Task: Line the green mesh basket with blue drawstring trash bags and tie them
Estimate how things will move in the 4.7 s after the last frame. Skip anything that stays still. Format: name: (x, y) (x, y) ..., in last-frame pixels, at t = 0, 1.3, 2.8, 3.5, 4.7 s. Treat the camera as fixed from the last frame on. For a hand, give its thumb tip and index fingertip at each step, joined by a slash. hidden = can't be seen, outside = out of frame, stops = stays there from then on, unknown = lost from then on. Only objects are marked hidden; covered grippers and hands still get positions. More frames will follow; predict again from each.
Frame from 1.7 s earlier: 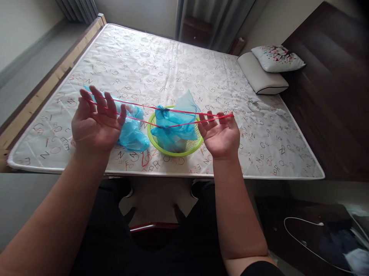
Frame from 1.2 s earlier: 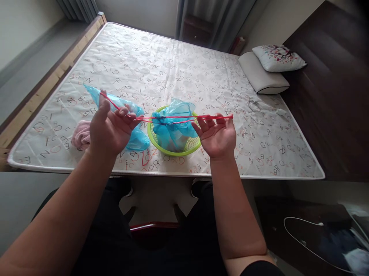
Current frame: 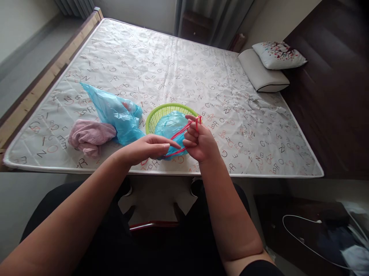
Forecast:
filled blue trash bag: (172, 133) (175, 126) (174, 127) stops
red string loop: (182, 138) (156, 128) (155, 127) (157, 129) (153, 123)
left hand: (172, 145)/(177, 149) (164, 125)/(161, 128) (162, 129)/(164, 128) (166, 134)/(169, 133) (145, 115)/(143, 121)
right hand: (189, 115)/(188, 118) (153, 154)/(163, 159) (168, 134)/(171, 137) (169, 131)/(171, 134) (203, 120)/(207, 117)

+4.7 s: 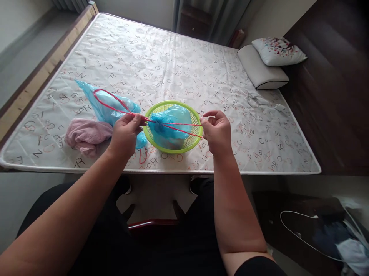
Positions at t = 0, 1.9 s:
red string loop: (151, 121) (165, 147)
left hand: (143, 113)/(141, 119) (178, 146)/(180, 142)
right hand: (202, 118)/(206, 115) (202, 129)/(198, 133)

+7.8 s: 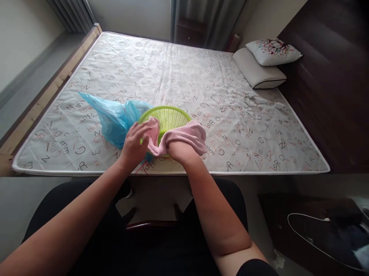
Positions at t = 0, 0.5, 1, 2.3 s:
green mesh basket: (165, 126) (152, 126) (175, 137) (195, 157)
pink towel: (180, 137) (170, 130) (163, 134) hidden
left hand: (149, 137)/(152, 129) (153, 144)/(135, 128) (159, 148)/(141, 129) (174, 172)/(174, 144)

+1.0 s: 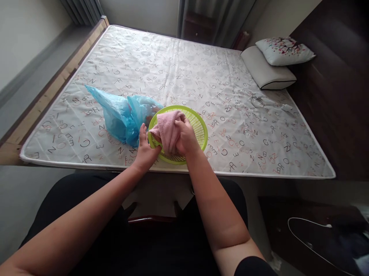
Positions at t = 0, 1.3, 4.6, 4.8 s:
green mesh basket: (180, 135) (198, 156) hidden (196, 157)
left hand: (163, 145)/(146, 124) (177, 169)/(178, 142) unknown

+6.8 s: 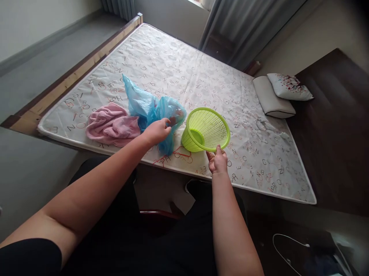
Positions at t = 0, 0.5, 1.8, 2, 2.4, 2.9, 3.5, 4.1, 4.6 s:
green mesh basket: (206, 131) (213, 122) (216, 122) stops
red string loop: (179, 156) (179, 156) (179, 142) stops
left hand: (169, 129)/(170, 125) (166, 145)/(162, 131) (183, 134)/(178, 133) (183, 135)/(180, 135) (179, 132)/(177, 133) (182, 134)/(179, 134) (174, 133)/(173, 133) (187, 136)/(181, 138) (186, 133)/(180, 135)
right hand: (218, 143)/(218, 147) (221, 139)/(224, 141) (185, 131)/(188, 130) (185, 132)/(188, 132) (187, 132)/(191, 133) (184, 133)/(184, 135) (185, 132)/(187, 136) (185, 132)/(188, 133) (186, 131)/(190, 132)

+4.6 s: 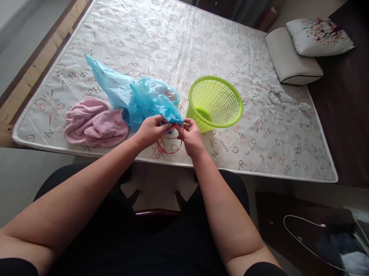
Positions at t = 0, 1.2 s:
red string loop: (173, 137) (172, 127)
left hand: (175, 124)/(169, 127) (160, 128)/(163, 128)

